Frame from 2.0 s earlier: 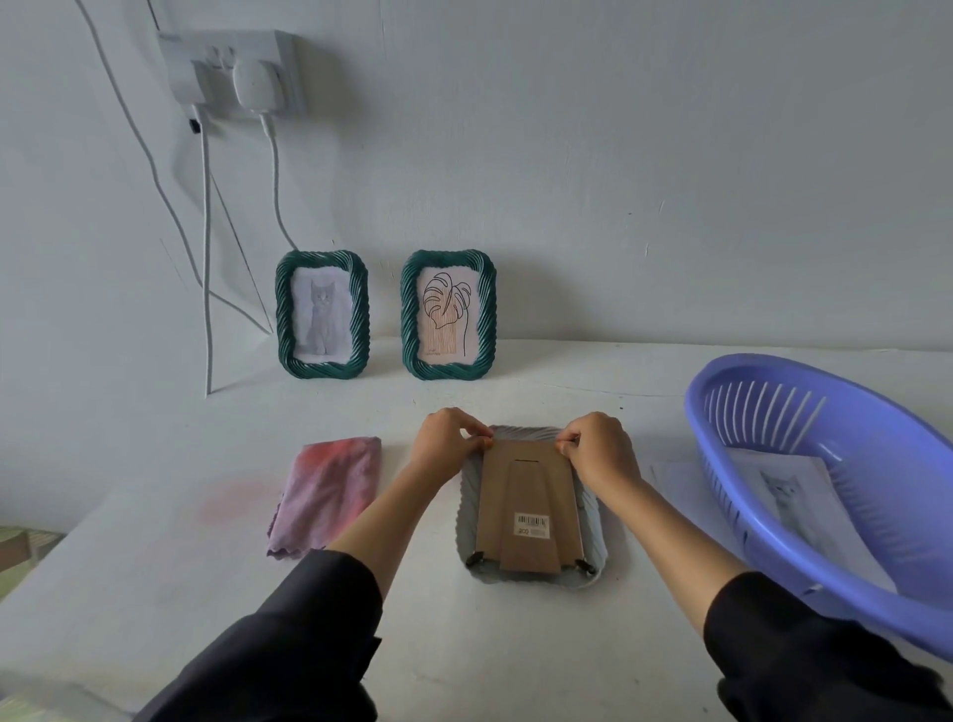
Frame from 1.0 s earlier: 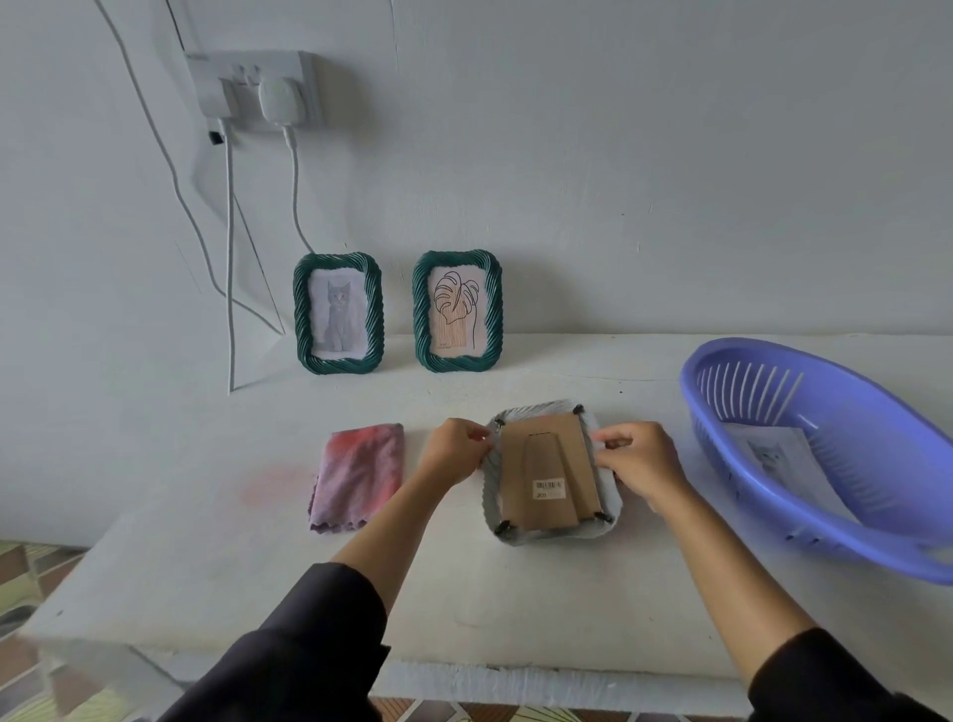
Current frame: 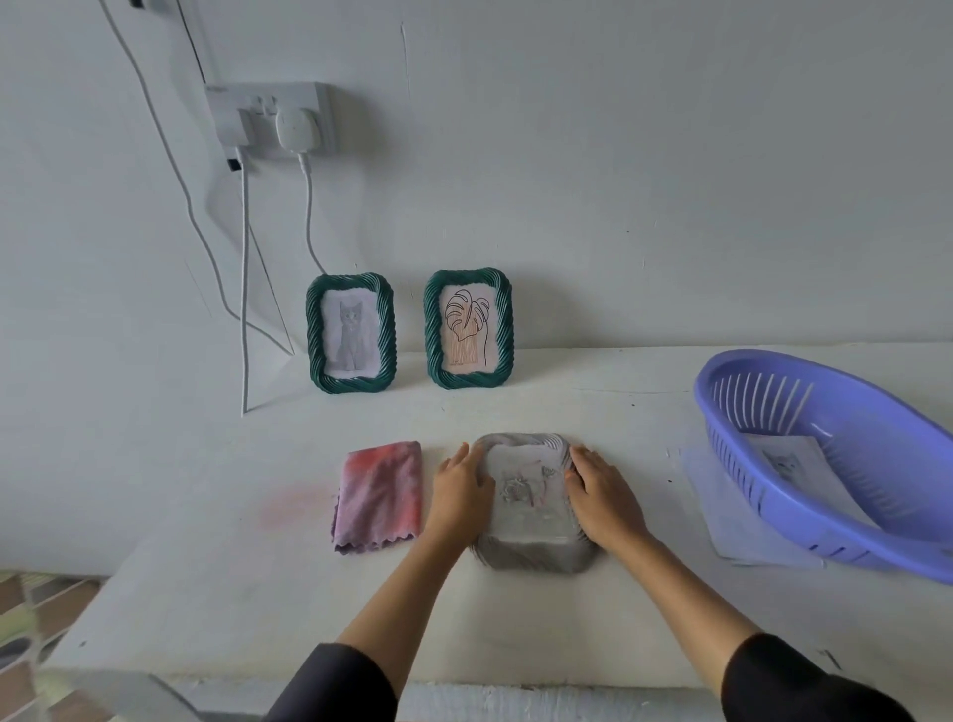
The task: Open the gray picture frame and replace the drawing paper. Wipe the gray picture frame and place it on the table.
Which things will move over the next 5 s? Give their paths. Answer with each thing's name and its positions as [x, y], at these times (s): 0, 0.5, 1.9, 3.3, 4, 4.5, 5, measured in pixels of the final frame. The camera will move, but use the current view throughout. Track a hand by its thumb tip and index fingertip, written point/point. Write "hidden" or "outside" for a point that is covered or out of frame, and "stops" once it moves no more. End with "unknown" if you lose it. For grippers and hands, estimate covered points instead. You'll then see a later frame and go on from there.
pink cloth: [378, 496] [378, 496] [548, 406] [555, 510] [582, 453] [417, 457] [347, 505]
left hand: [482, 474]/[487, 438] [483, 466]/[482, 438] [483, 459]/[487, 437] [480, 463]/[477, 437] [560, 418]/[517, 394] [442, 444]/[398, 411] [430, 444]/[394, 423]
right hand: [570, 469]/[573, 442] [571, 469]/[575, 443] [556, 421]/[543, 383] [582, 519]/[530, 506] [577, 419]/[558, 416] [587, 405]/[540, 427] [567, 477]/[579, 451]

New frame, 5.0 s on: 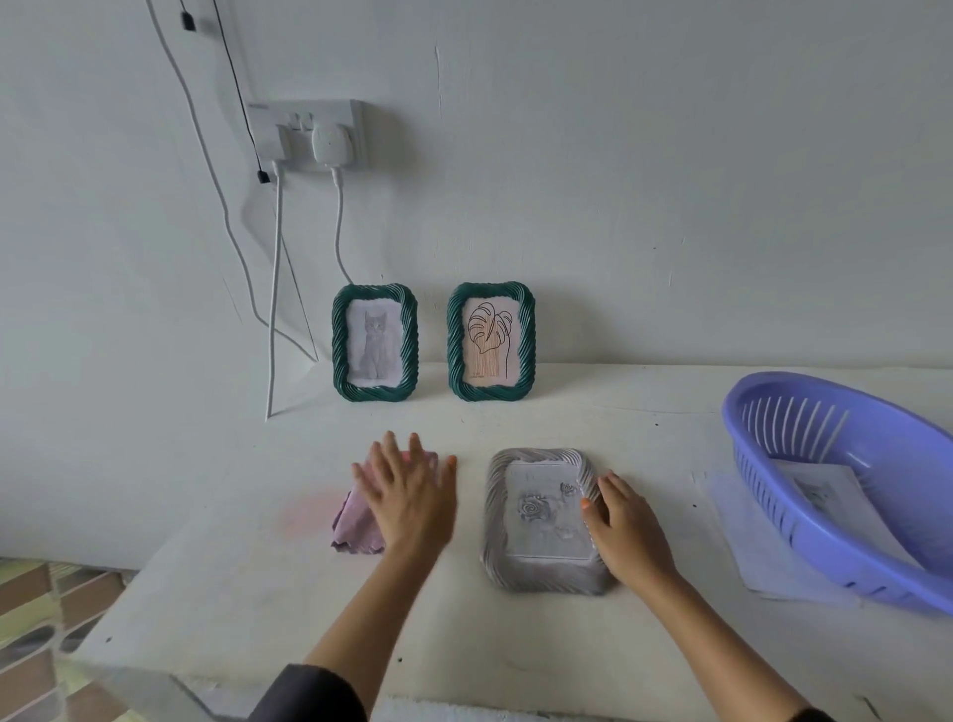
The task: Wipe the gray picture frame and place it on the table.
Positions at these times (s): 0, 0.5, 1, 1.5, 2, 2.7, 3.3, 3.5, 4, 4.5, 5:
gray picture frame: [545, 518] [549, 511] [589, 384] [611, 323] [609, 332] [614, 336] stops
pink cloth: [365, 514] [374, 494] stops
left hand: [450, 457]/[415, 434] [504, 498]/[510, 498] [542, 385]/[535, 360] [571, 340]/[567, 316] [572, 349]/[567, 326] [574, 369]/[567, 339] stops
right hand: [587, 496]/[600, 470] [580, 501]/[589, 482] [617, 400]/[611, 388] [633, 344]/[626, 334] [629, 355]/[629, 347] [638, 364]/[638, 349] [639, 364]/[639, 350] [639, 365]/[639, 350] [640, 366]/[639, 353] [633, 332]/[628, 329] [631, 330]/[624, 327]

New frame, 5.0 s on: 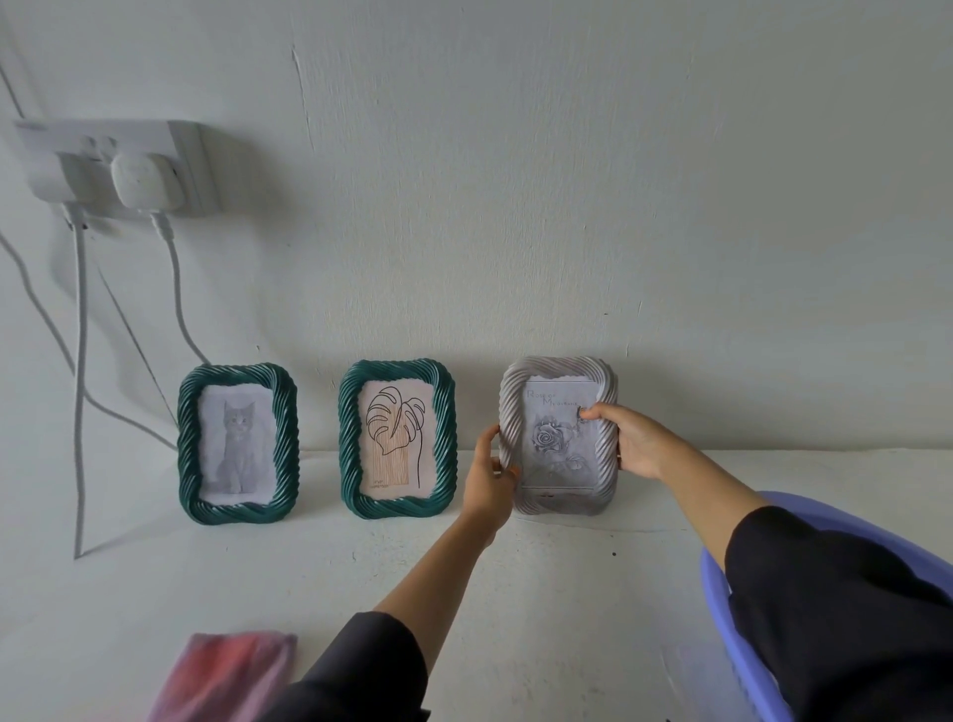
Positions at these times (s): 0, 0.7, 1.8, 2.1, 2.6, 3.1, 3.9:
gray picture frame: [558, 435] [558, 436] [590, 473] stops
white drawing paper sheet: [715, 705] [715, 705] [715, 705] [708, 718] [717, 716] [672, 675] [786, 571]
purple plastic basket: [807, 585] [807, 585] outside outside outside outside outside
left hand: [509, 474]/[501, 427] [506, 452]/[480, 419] outside outside outside outside [833, 691]/[787, 615]
right hand: [579, 419]/[569, 416] [586, 429]/[596, 441] outside/[783, 697] outside outside/[788, 713] outside outside/[910, 638]

